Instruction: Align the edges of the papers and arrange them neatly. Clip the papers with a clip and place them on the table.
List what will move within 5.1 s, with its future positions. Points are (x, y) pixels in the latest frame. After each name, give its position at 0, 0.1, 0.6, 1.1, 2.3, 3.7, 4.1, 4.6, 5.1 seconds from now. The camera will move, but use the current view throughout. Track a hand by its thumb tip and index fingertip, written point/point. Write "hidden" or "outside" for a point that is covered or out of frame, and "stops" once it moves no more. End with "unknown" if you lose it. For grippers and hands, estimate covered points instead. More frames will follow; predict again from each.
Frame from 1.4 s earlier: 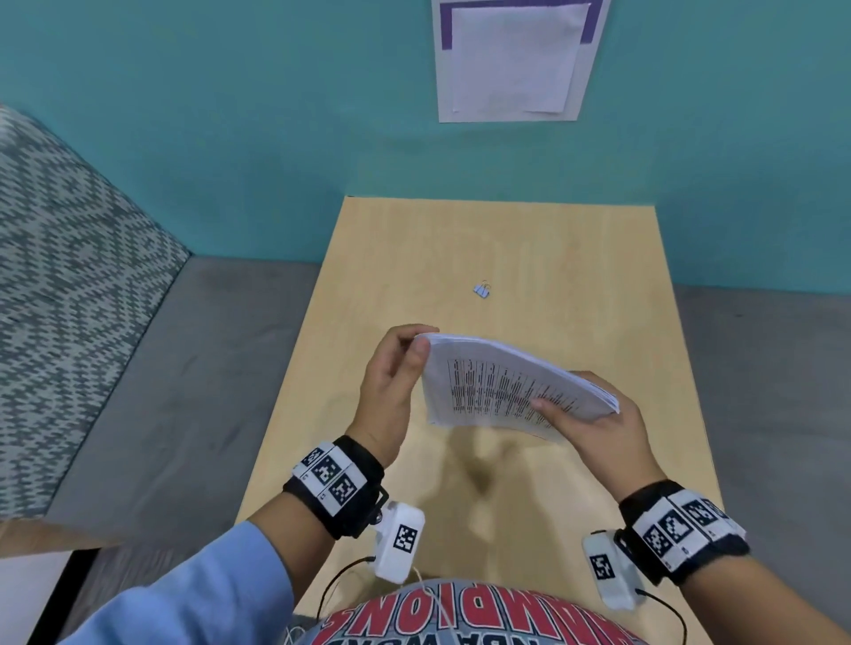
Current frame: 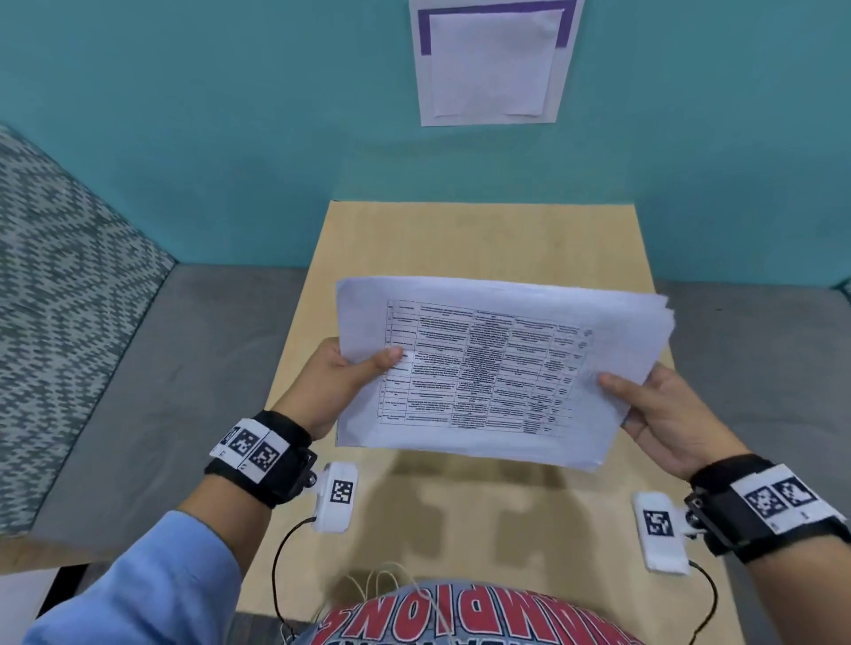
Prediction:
stack of printed papers: (489, 370) (488, 378) (483, 364) (492, 363) (495, 381) (460, 386) (408, 383) (414, 405) (454, 409)
small lavender binder clip: (468, 290) (468, 290) (468, 290) (468, 290) (468, 290) (468, 290) (463, 287) (472, 307) (565, 412)
left hand: (396, 353)/(407, 342) (396, 355)/(408, 341) (428, 387)/(420, 364) (422, 384)/(417, 366) (458, 375)/(459, 364) (419, 344)/(422, 341) (375, 351)/(376, 358) (378, 373)/(377, 388) (420, 369)/(426, 365)
right hand: (603, 378)/(590, 349) (583, 386)/(565, 357) (550, 403)/(553, 390) (555, 399)/(556, 386) (528, 382)/(525, 359) (486, 336)/(485, 336) (467, 289)/(473, 280) (481, 305)/(475, 307) (566, 417)/(571, 416)

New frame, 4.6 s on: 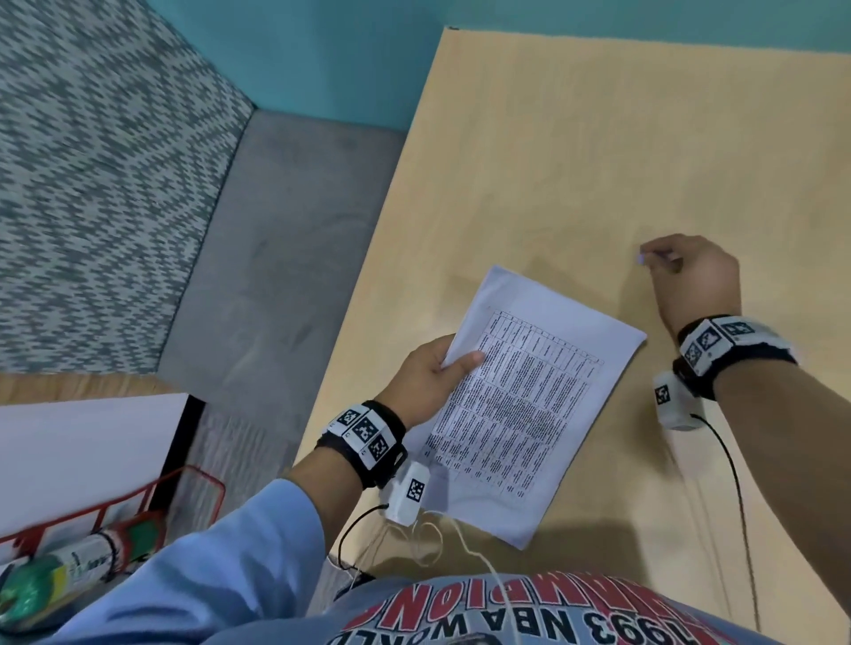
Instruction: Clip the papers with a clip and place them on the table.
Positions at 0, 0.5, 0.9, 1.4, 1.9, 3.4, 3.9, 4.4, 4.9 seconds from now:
stack of printed papers: (521, 403) (593, 469) (637, 560) outside outside outside outside (691, 546) (627, 433)
small lavender binder clip: (642, 258) (766, 482) outside outside outside outside outside outside (691, 301)
left hand: (480, 350)/(474, 359) (555, 402)/(562, 383) (590, 478)/(600, 459) (573, 598)/outside (480, 638)/outside outside outside (560, 498)/(564, 470) (520, 438)/(536, 419)
right hand: (660, 258)/(646, 256) (764, 488)/(772, 487) outside outside outside outside outside (804, 601)/(823, 529) (706, 477)/(759, 428)

